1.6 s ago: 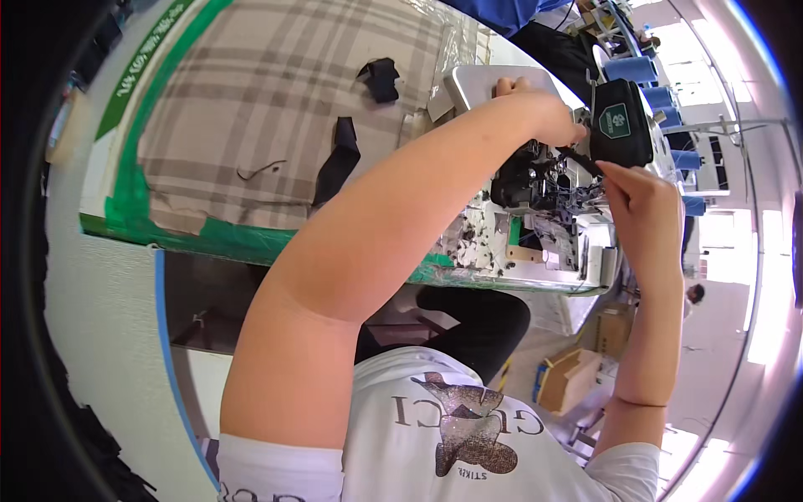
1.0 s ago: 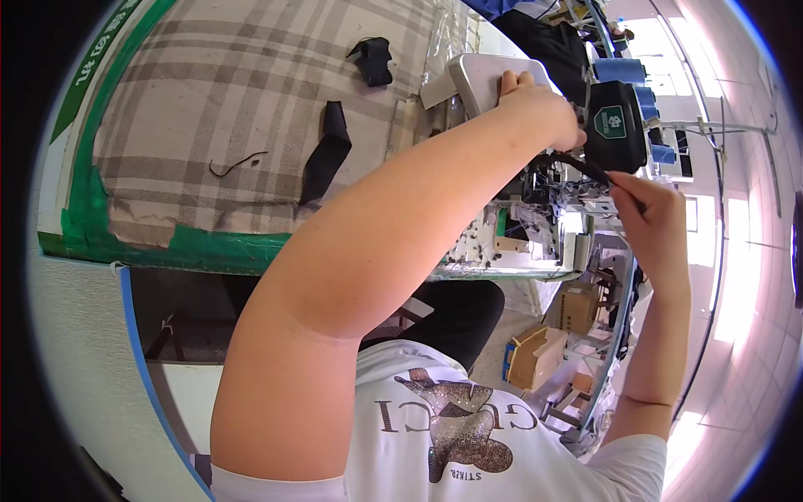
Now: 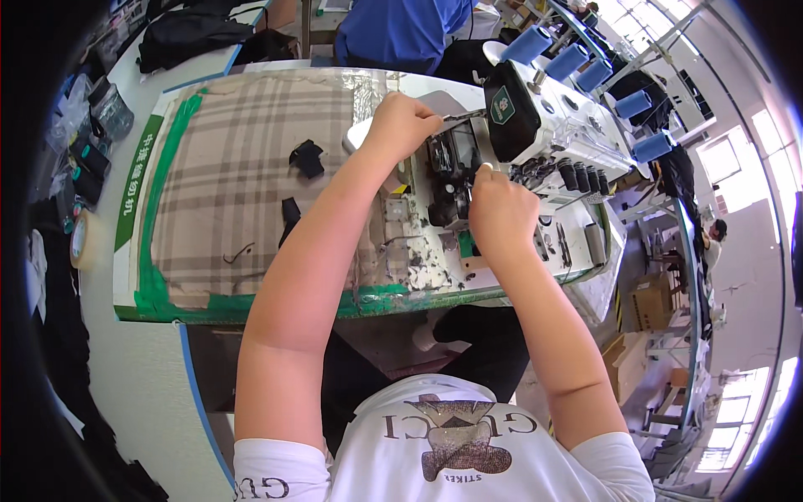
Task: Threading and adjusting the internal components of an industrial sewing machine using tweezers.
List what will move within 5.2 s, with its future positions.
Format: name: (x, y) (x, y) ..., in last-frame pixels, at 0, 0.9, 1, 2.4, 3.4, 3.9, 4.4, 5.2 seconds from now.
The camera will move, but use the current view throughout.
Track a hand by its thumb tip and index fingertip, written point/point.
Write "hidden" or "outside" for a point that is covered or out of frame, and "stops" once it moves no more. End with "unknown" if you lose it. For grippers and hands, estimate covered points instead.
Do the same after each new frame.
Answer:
tweezers wrapped in black cloth: hidden hidden hidden (408, 182) (473, 193) (470, 186) (474, 197) (481, 220)
right hand: (487, 189)/(486, 175) (471, 196)/(469, 169) (472, 192)/(470, 165) (436, 201)/(428, 183) (494, 227)/(483, 201) (492, 209)/(483, 193) (490, 206)/(484, 199) (516, 231)/(506, 222)

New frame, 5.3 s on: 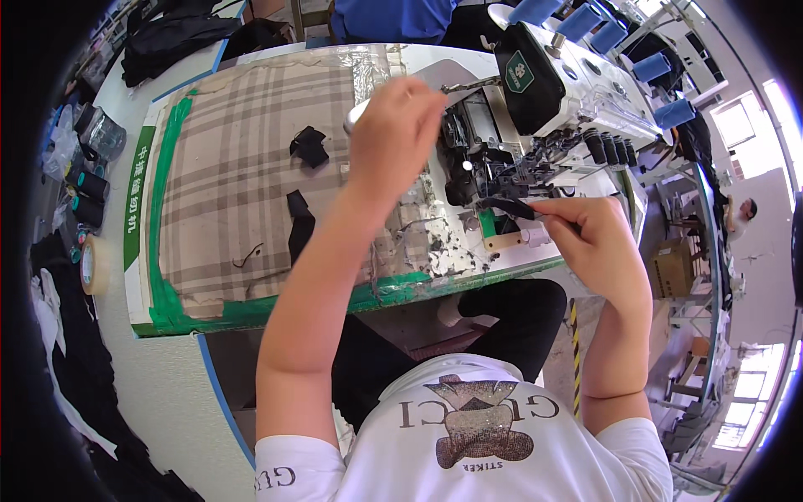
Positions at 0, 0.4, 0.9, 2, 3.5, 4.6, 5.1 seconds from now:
tweezers wrapped in black cloth: (513, 208) (520, 217) (559, 239) (513, 316) (529, 192) (634, 247) (638, 267)
left hand: (443, 114)/(444, 108) (469, 196)/(475, 186) (457, 190)/(460, 181) (458, 175)/(447, 171) (429, 214)/(422, 198) (453, 185)/(453, 176) (484, 166)/(470, 175)
right hand: (552, 222)/(540, 210) (550, 253)/(543, 224) (572, 283)/(579, 257) (534, 335)/(531, 319) (514, 213)/(513, 211) (621, 262)/(620, 260) (626, 282)/(623, 279)

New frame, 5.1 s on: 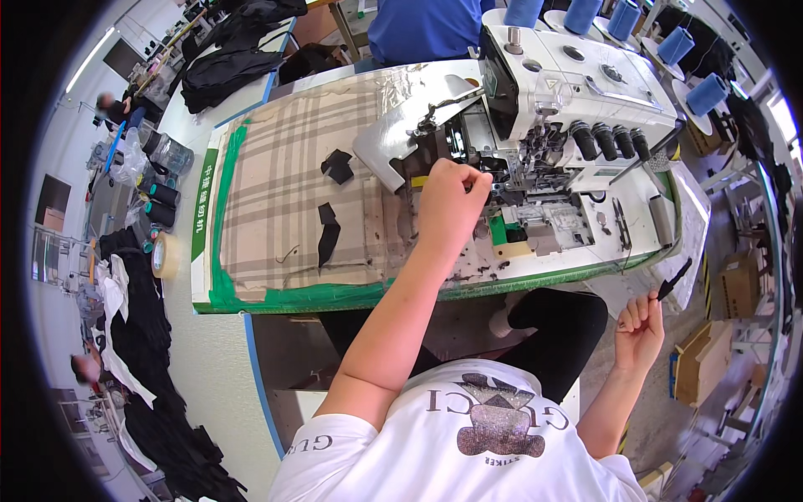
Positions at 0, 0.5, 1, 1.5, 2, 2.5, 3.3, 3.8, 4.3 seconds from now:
tweezers wrapped in black cloth: (671, 282) (666, 280) (658, 272) (660, 270) (653, 278) (645, 280) (641, 285) stops
left hand: (487, 175)/(478, 185) (434, 178)/(442, 191) (389, 179)/(403, 186) (375, 192)/(353, 189) (509, 169)/(502, 163) (500, 169)/(492, 156) (495, 170)/(497, 150) (488, 158)/(483, 152) (497, 164)/(490, 158)
right hand: (657, 299)/(653, 295) (652, 297)/(649, 293) (645, 290)/(642, 287) (647, 288)/(644, 284) (641, 295)/(638, 291) (632, 297)/(629, 294) (627, 300)/(624, 297) unknown

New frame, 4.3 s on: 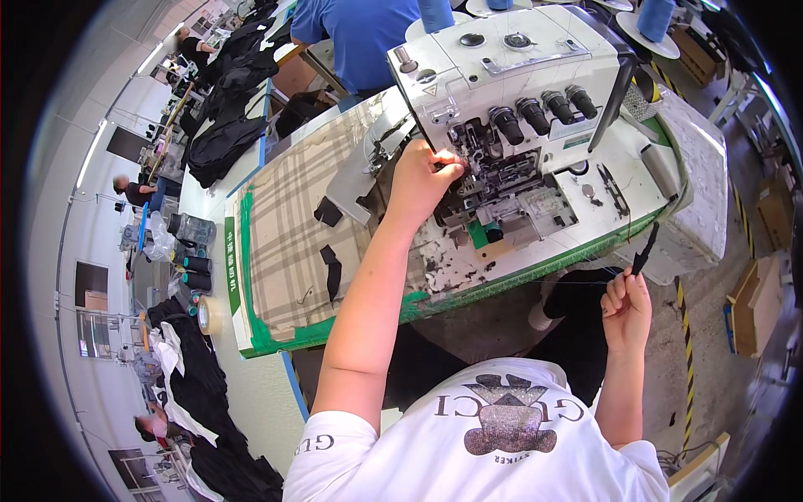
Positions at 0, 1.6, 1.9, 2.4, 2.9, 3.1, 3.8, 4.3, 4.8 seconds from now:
tweezers wrapped in black cloth: (644, 254) hidden (643, 259) (644, 259) (642, 264) (650, 267) (747, 274) (659, 258) (501, 221)
left hand: (460, 170)/(453, 167) (363, 145)/(366, 145) (448, 172)/(439, 157) (449, 157)/(438, 159) (422, 133)/(416, 133) (407, 127)/(402, 125) (421, 201)/(416, 198) (433, 217)/(416, 199) (421, 206)/(432, 208)

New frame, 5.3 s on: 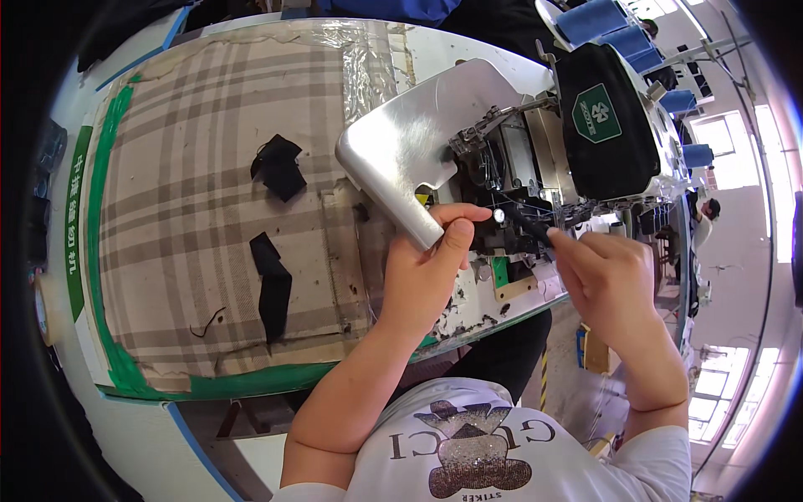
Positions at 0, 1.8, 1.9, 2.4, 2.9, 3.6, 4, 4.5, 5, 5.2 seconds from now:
tweezers wrapped in black cloth: (532, 227) (529, 244) (529, 277) (523, 267) (570, 250) (537, 236) (539, 247) (555, 263) (549, 233) (544, 233)
left hand: (469, 218)/(483, 218) (467, 223)/(489, 214) (468, 224)/(490, 212) (470, 225)/(490, 213) (467, 241)/(485, 222) (464, 250)/(479, 226) (464, 234)/(473, 201) (459, 225)/(470, 189) (480, 229)/(492, 197) (479, 231)/(494, 200)
right hand: (569, 258)/(565, 240) (577, 269)/(586, 277) (577, 303)/(577, 300) (553, 341)/(546, 298) (610, 276)/(603, 257) (577, 264)/(585, 262) (581, 275)/(586, 280) (582, 299)/(587, 300) (577, 278)/(569, 241) (573, 281)/(563, 248)

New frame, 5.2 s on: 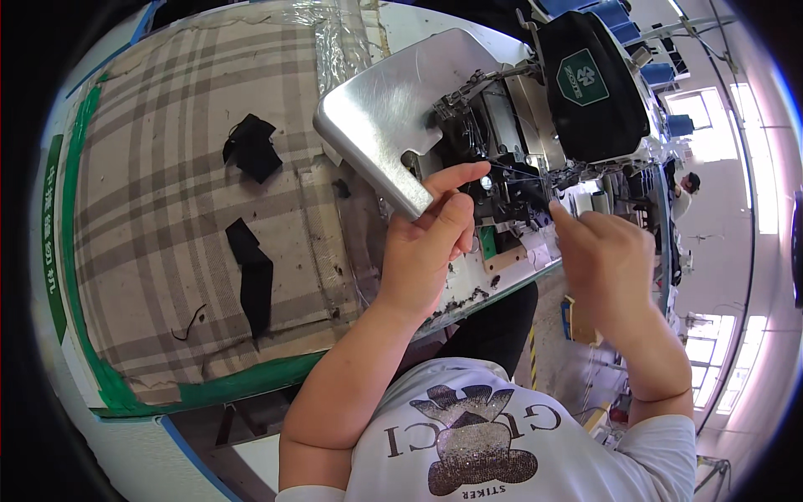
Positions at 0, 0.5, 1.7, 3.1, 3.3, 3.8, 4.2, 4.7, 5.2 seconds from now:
tweezers wrapped in black cloth: (534, 198) (537, 215) (532, 308) (300, 312) (423, 273) (445, 275) (421, 308) (454, 301) (461, 300)
left hand: (470, 197)/(482, 165) (466, 196)/(477, 165) (336, 223)/(339, 198) (233, 238)/(234, 221) (231, 240)/(233, 223) (228, 233)/(230, 217) (223, 226)/(225, 212) (213, 229)/(217, 215) (209, 228)/(212, 214)
right hand: (568, 246)/(556, 213) (578, 243)/(569, 229) (553, 327)/(553, 313) (351, 345)/(327, 317) (436, 308)/(428, 278) (466, 309)/(458, 281) (452, 335)/(444, 317) (486, 319)/(480, 305) (471, 332)/(469, 312)

